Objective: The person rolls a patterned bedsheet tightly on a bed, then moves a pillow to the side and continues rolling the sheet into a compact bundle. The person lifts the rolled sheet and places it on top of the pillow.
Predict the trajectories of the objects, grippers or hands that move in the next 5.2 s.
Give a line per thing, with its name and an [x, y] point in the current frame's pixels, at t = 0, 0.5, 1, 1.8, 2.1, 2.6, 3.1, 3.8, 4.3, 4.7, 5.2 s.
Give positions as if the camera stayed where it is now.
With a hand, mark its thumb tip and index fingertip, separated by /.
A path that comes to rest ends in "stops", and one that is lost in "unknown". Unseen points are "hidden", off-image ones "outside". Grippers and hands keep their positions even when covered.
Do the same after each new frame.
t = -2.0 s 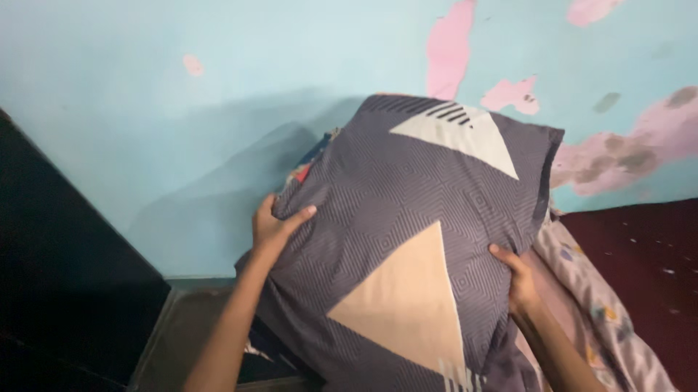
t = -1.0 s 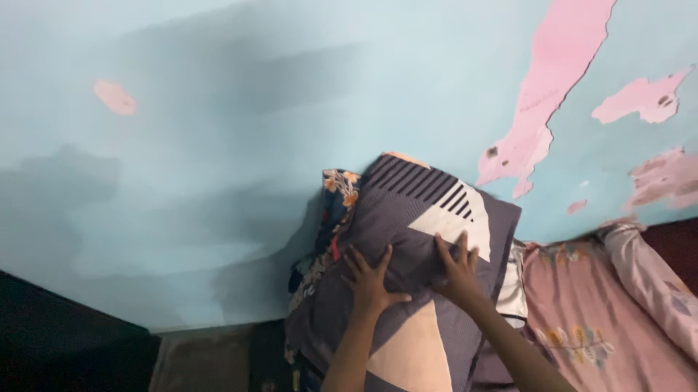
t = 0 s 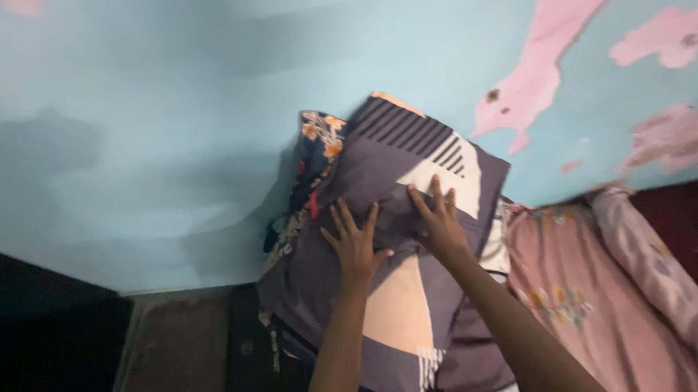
gray pillow with triangle pattern: [393, 248] [399, 268] stops
left hand: [392, 254]/[377, 203] [404, 265]/[433, 212] [424, 262]/[465, 224] outside outside outside outside outside outside outside outside
right hand: [418, 242]/[408, 189] [471, 283]/[477, 237] [448, 294]/[464, 249] outside outside outside outside outside outside unknown

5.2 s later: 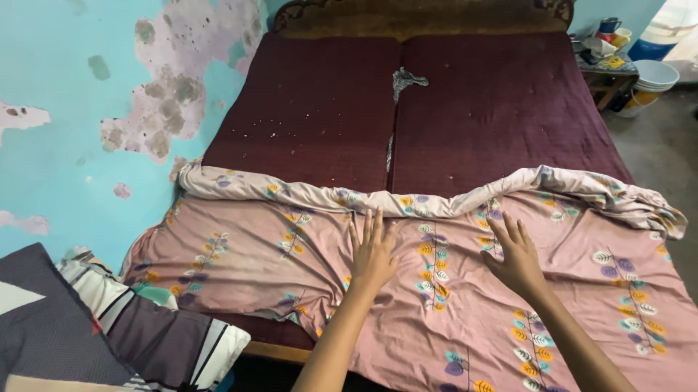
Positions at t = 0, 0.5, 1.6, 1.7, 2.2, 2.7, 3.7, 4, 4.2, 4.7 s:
pink leaf-patterned bedsheet: [401, 278] [401, 278] [401, 278] [401, 278] [401, 278] [401, 278] [401, 278] [401, 278] [398, 295] [401, 297]
left hand: [396, 258]/[394, 222] [398, 241]/[393, 209] [437, 238]/[428, 201] [436, 237]/[428, 200] [433, 236]/[426, 205] [440, 237]/[436, 208] [441, 252]/[443, 214] [442, 243]/[445, 212] [443, 234]/[441, 212] [440, 248]/[440, 243]
right hand: [484, 256]/[490, 219] [472, 244]/[477, 209] [495, 232]/[484, 201] [495, 230]/[484, 200] [502, 221]/[490, 197] [508, 207]/[493, 186] [501, 218]/[484, 198] [507, 213]/[490, 196] [520, 213]/[503, 188] [533, 210]/[518, 191]

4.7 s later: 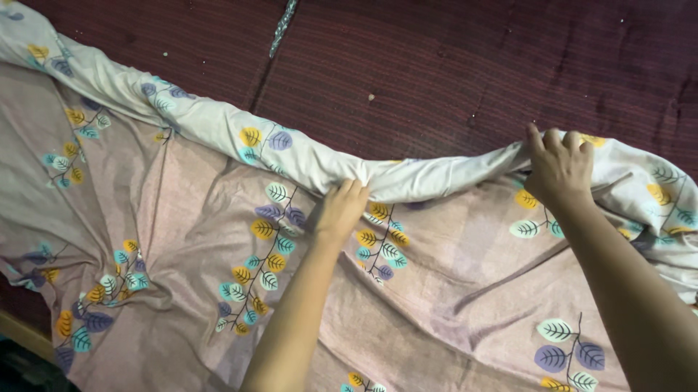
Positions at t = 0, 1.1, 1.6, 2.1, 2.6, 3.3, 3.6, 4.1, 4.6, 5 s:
pink leaf-patterned bedsheet: [284, 250] [287, 263] [295, 261] [310, 256] [329, 270] [339, 262] [341, 258] [339, 259] [333, 254] [339, 249]
left hand: [357, 200]/[361, 192] [369, 209]/[384, 188] [378, 227]/[378, 216] [387, 228]/[390, 203] [451, 246]/[472, 219] [453, 275]/[494, 238] [452, 272]/[496, 240] [477, 288]/[491, 235] [454, 276]/[488, 235] [453, 268]/[488, 229]
right hand: [536, 177]/[531, 134] [515, 256]/[520, 238] [555, 286]/[516, 246] [610, 315]/[579, 267] [665, 333]/[648, 296] [692, 326]/[677, 295] outside [662, 348]/[696, 321] outside outside

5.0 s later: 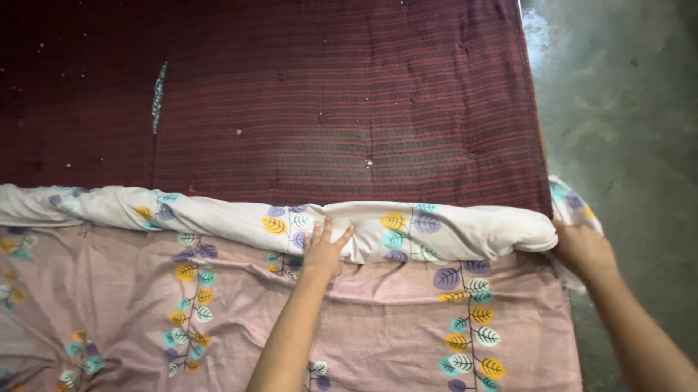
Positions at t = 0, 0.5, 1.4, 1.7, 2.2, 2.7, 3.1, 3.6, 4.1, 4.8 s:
pink leaf-patterned bedsheet: [218, 283] [220, 283] [223, 283] [221, 281] [221, 283] [212, 282] [208, 277] [204, 275] [196, 288] [206, 311]
left hand: [339, 266]/[353, 225] [341, 259]/[354, 221] [335, 265]/[354, 226] [336, 265]/[354, 225] [337, 263]/[352, 224] [341, 263]/[353, 226] [313, 252]/[314, 228] [279, 266]/[282, 229] [219, 282]/[212, 243] [206, 282]/[211, 251]
right hand: [550, 235]/[555, 228] [541, 268]/[560, 265] [545, 223]/[558, 225] [556, 233]/[567, 252] [548, 261]/[556, 269] [449, 261]/[454, 221] [437, 299]/[428, 282] [363, 267]/[372, 255] [302, 253]/[294, 224] [306, 282]/[306, 281]

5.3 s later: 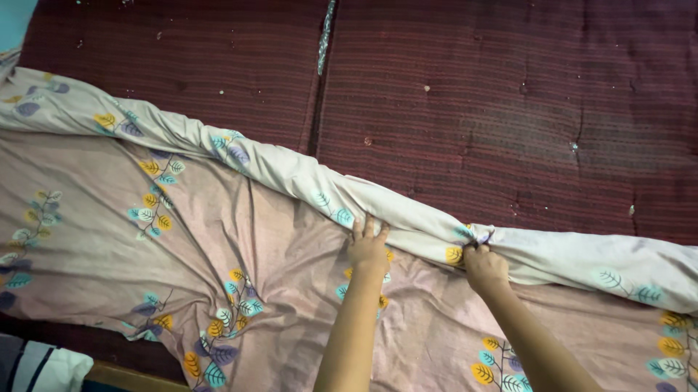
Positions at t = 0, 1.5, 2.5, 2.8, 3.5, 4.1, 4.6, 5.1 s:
pink leaf-patterned bedsheet: [365, 283] [345, 275] [340, 255] [340, 261] [337, 228] [332, 230] [319, 231] [307, 240]
left hand: [387, 261]/[387, 223] [376, 247]/[377, 231] [261, 217]/[260, 181] [261, 217]/[261, 180] [282, 190]/[284, 160] [286, 182]/[287, 162] [284, 192]/[286, 169] [285, 186]/[289, 172]
right hand: [473, 262]/[472, 254] [379, 234]/[369, 211] [398, 214]/[398, 213] [404, 211]/[405, 210] [388, 198]/[394, 195] [382, 206]/[388, 201] [313, 161]/[310, 153] [305, 180]/[298, 165]

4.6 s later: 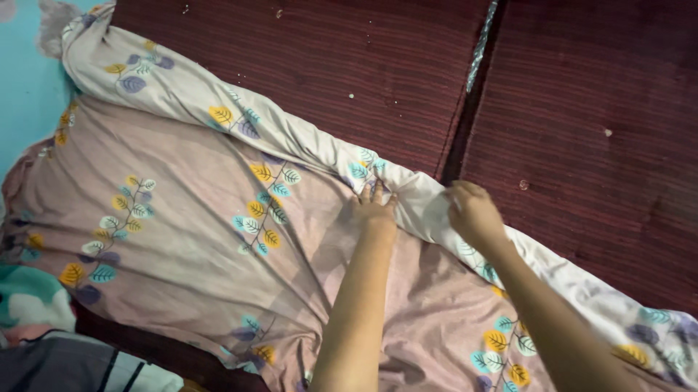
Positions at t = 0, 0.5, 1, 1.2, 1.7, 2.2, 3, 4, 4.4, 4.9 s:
pink leaf-patterned bedsheet: [436, 283] [416, 288] [392, 284] [387, 279] [379, 272] [353, 266] [356, 270] [354, 266] [343, 265] [308, 251]
left hand: [392, 221]/[395, 192] [397, 216]/[399, 197] [323, 185]/[326, 166] [302, 180]/[311, 167] [282, 172]/[285, 164] [268, 192]/[269, 177] [281, 190]/[284, 180] [258, 175]/[259, 149] [266, 196]/[265, 151] [278, 206]/[275, 146]
right hand: [453, 204]/[448, 192] [425, 216]/[418, 196] [414, 273]/[407, 256] [409, 270]/[410, 247] [368, 230]/[376, 195] [362, 224]/[356, 213] [327, 224]/[335, 191] [325, 230]/[334, 189] [331, 238]/[340, 195] [290, 163]/[293, 147]

